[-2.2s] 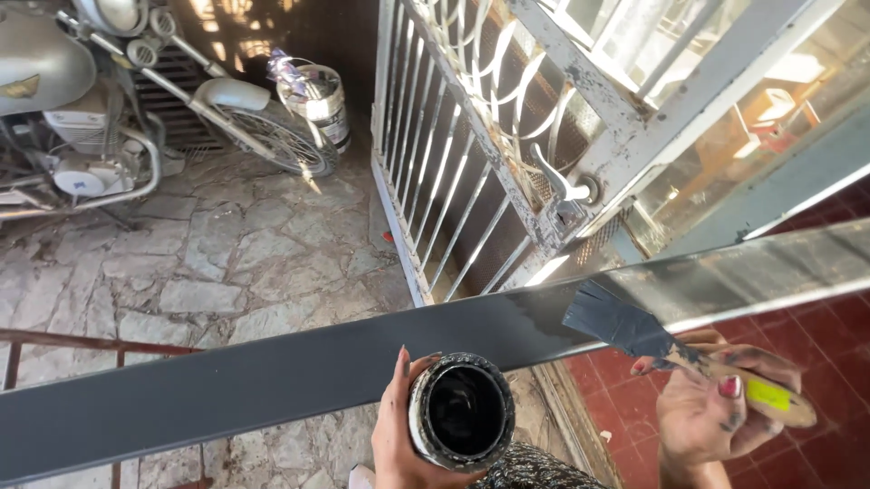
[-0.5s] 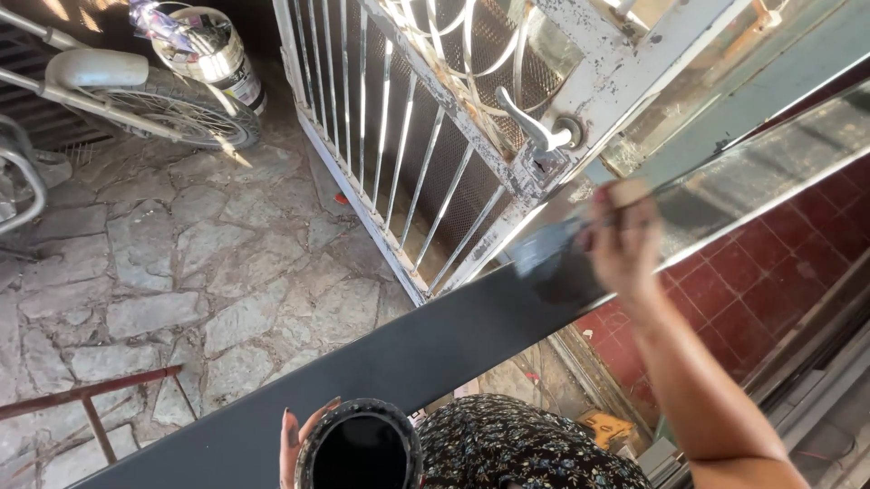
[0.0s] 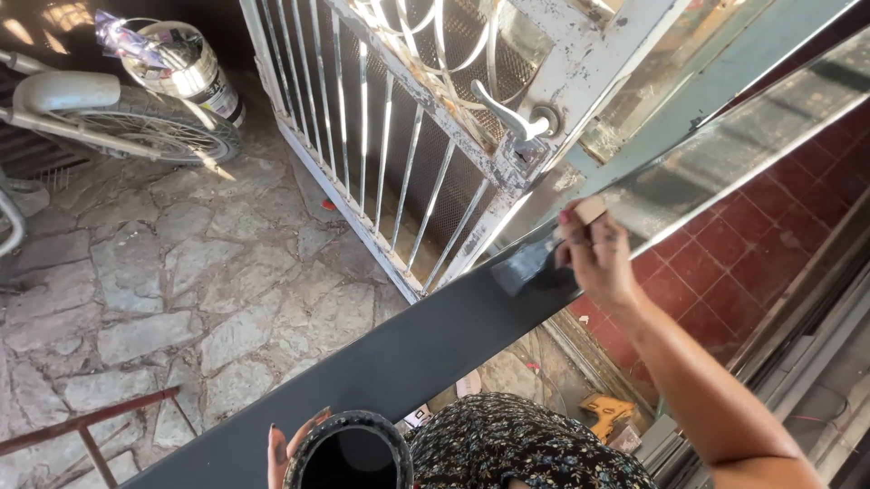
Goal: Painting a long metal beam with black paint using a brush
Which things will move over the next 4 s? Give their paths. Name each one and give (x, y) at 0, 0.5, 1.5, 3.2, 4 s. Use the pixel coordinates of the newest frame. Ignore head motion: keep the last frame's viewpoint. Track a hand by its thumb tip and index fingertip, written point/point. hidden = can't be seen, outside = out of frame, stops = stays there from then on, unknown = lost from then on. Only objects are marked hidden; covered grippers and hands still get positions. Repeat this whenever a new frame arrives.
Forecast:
wooden-handled paintbrush: (551, 247) (642, 235) (583, 280) (641, 336) outside
small can of black paint: (349, 460) (363, 466) outside outside outside
left hand: (278, 422)/(331, 406) (293, 423)/(346, 410) (291, 469)/(344, 448) outside outside
right hand: (581, 214)/(579, 215) (658, 217)/(664, 202) (622, 248)/(612, 248) (685, 344)/(674, 323) outside

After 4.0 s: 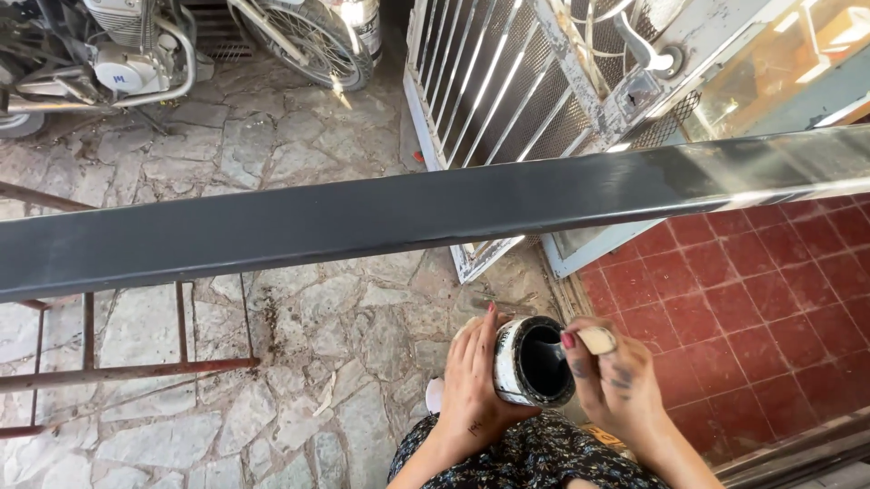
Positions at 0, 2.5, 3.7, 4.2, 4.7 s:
wooden-handled paintbrush: (568, 348) (766, 120) (766, 107) (730, 125) outside
small can of black paint: (533, 361) (524, 278) (564, 241) (588, 249) (738, 181)
left hand: (542, 406)/(488, 309) (481, 266)/(464, 244) (546, 241)/(507, 208) (572, 247)/(526, 211) (758, 230)/(690, 122)
right hand: (574, 347)/(570, 339) (782, 99)/(788, 100) (791, 82)/(788, 84) (771, 99)/(768, 101) outside

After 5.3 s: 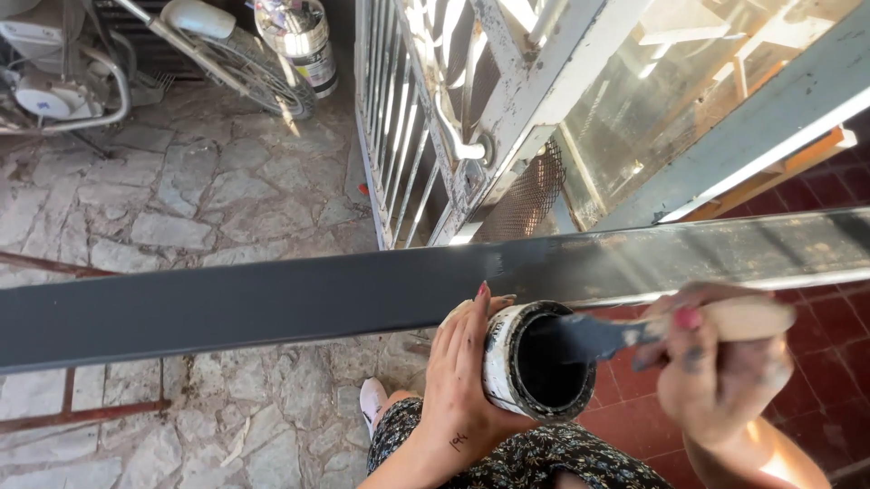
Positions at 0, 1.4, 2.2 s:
wooden-handled paintbrush: (650, 330) (581, 287) (617, 264)
small can of black paint: (540, 360) (334, 383) (309, 370)
left hand: (558, 409)/(480, 291) (318, 376)/(283, 313) (296, 361)/(271, 307)
right hand: (688, 305)/(661, 305) (604, 266)/(605, 268) (615, 249)/(614, 251)

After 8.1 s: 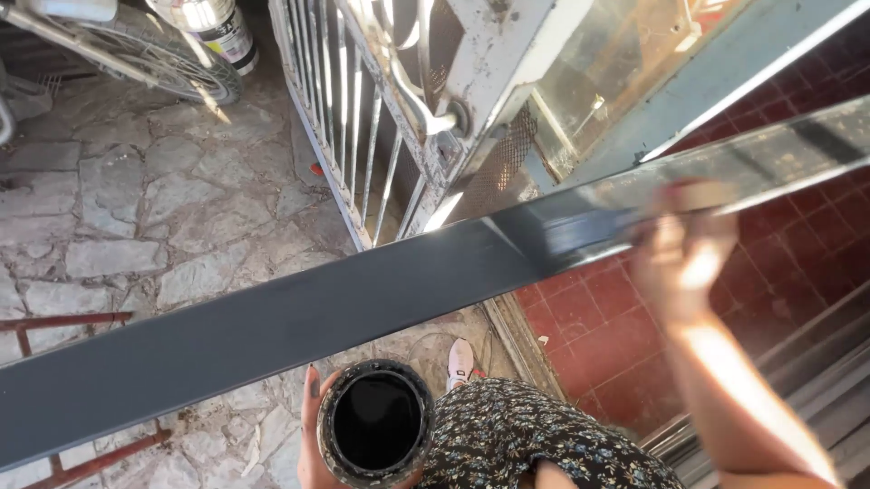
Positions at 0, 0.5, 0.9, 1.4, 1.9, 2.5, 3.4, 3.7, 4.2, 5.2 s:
wooden-handled paintbrush: (636, 219) (738, 229) (763, 232) (717, 330) (679, 281) (732, 204) (704, 161) (699, 158) (702, 163) (692, 198)
small can of black paint: hidden hidden hidden (582, 339) (591, 330) (559, 268) (515, 331) (509, 332) (498, 336) (453, 392)
right hand: (670, 191)/(633, 218) (761, 207)/(771, 211) (811, 220)/(801, 217) (759, 319)/(747, 339) (719, 247)/(710, 252) (771, 183)/(765, 201) (724, 142)/(724, 140) (723, 136)/(714, 137) (729, 149)/(730, 148) (723, 176)/(719, 179)

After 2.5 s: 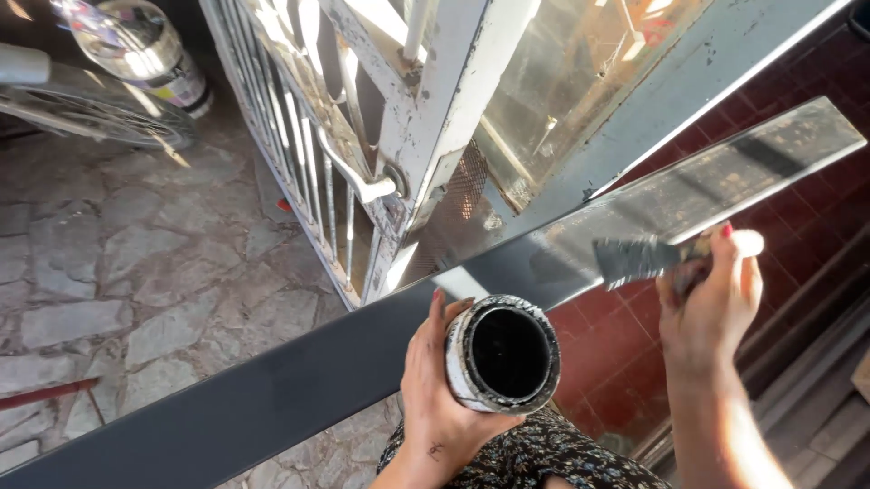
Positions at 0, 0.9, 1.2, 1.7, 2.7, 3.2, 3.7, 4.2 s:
wooden-handled paintbrush: (676, 254) (647, 199) (642, 197) (644, 205) (640, 238) (736, 235) (734, 261) (735, 279)
small can of black paint: (502, 355) (476, 401) (468, 408) (453, 421) (428, 456) (442, 453) (442, 442) (450, 430)
left hand: (535, 400)/(434, 295) (424, 403)/(408, 357) unknown
right hand: (710, 231)/(707, 251) (664, 179)/(663, 177) (661, 174)/(654, 175) (668, 190)/(668, 190) (667, 216)/(664, 218) (759, 218)/(759, 220) (767, 259)/(738, 260) (775, 273)/(761, 270)

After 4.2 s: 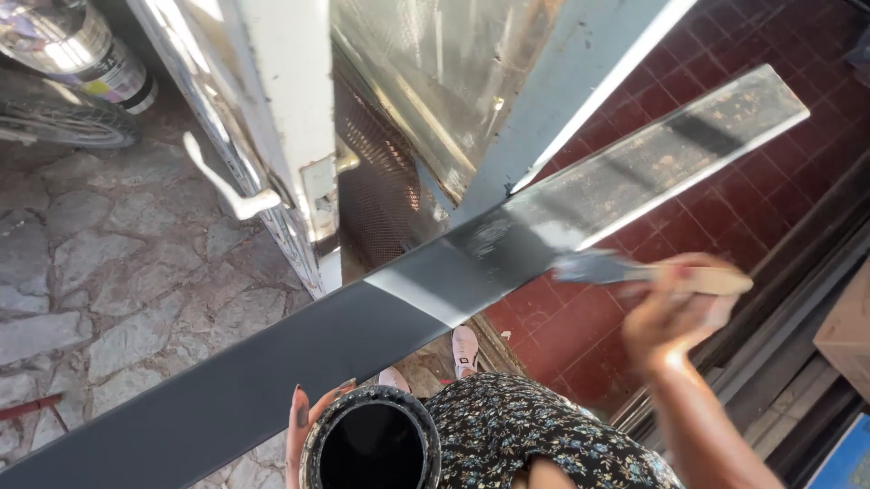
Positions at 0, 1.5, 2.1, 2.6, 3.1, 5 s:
wooden-handled paintbrush: (648, 273) (564, 188) (675, 151) (547, 184) (596, 166) (586, 195)
small can of black paint: (371, 444) (375, 461) (385, 463) (378, 482) (379, 472) (324, 458)
left hand: (298, 388)/(355, 383) (298, 425)/(352, 407) (300, 421)/(354, 408) (290, 455)/(344, 430) (287, 439)/(342, 420) (242, 418)/(304, 399)
right hand: (686, 267)/(674, 263) (598, 168)/(583, 166) (685, 131)/(658, 149) (560, 168)/(546, 183) (599, 163)/(597, 150) (593, 191)/(588, 182)

